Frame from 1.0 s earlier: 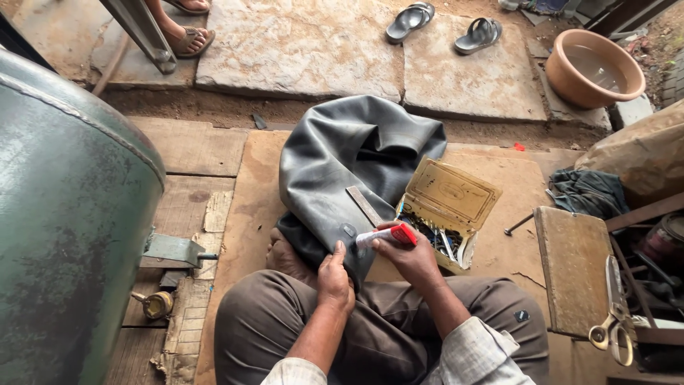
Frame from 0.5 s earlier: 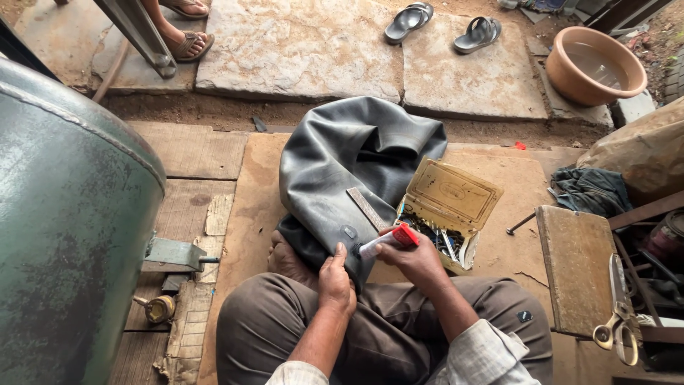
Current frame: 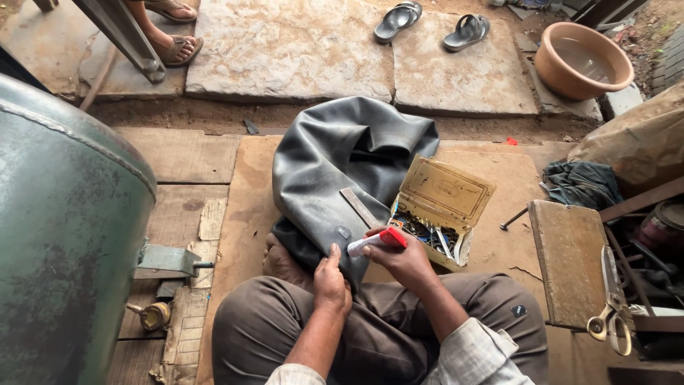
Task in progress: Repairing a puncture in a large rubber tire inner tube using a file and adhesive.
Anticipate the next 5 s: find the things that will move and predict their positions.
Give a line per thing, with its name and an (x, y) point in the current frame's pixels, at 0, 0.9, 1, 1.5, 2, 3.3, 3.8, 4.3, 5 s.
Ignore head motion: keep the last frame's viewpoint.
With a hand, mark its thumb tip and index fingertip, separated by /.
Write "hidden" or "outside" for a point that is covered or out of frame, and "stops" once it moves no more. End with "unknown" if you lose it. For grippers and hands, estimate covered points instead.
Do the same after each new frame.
white and red adhesive tube: (377, 242) (386, 242) (388, 236) (381, 242) (383, 241) (383, 242) (381, 243) (392, 239) (481, 211)
right hand: (367, 250)/(370, 236) (370, 253)/(372, 241) (375, 246)/(379, 233) (368, 249)/(371, 236) (374, 246)/(378, 233) (370, 251)/(373, 240) (370, 251)/(373, 238) (382, 247)/(385, 238) (480, 196)/(477, 196)

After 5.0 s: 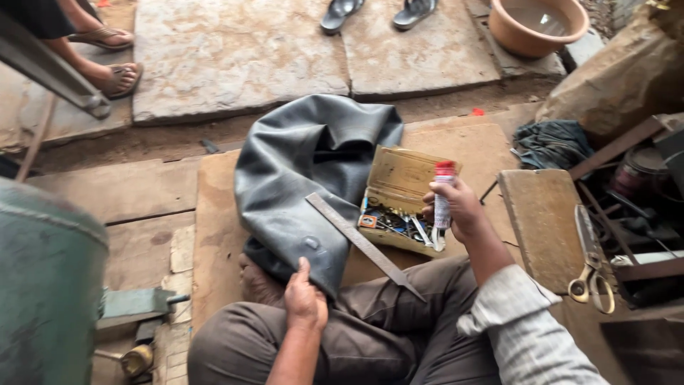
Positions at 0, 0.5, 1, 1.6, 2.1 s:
white and red adhesive tube: (442, 196) (398, 214) (402, 224) hidden hidden
yellowish hinged tool box: (406, 202) (406, 202) (411, 200) (404, 218) (406, 217)
right hand: (437, 181)/(436, 181) (404, 224)/(402, 204) (450, 187)/(468, 179) (504, 177)/(479, 186) (383, 241)/(372, 197)

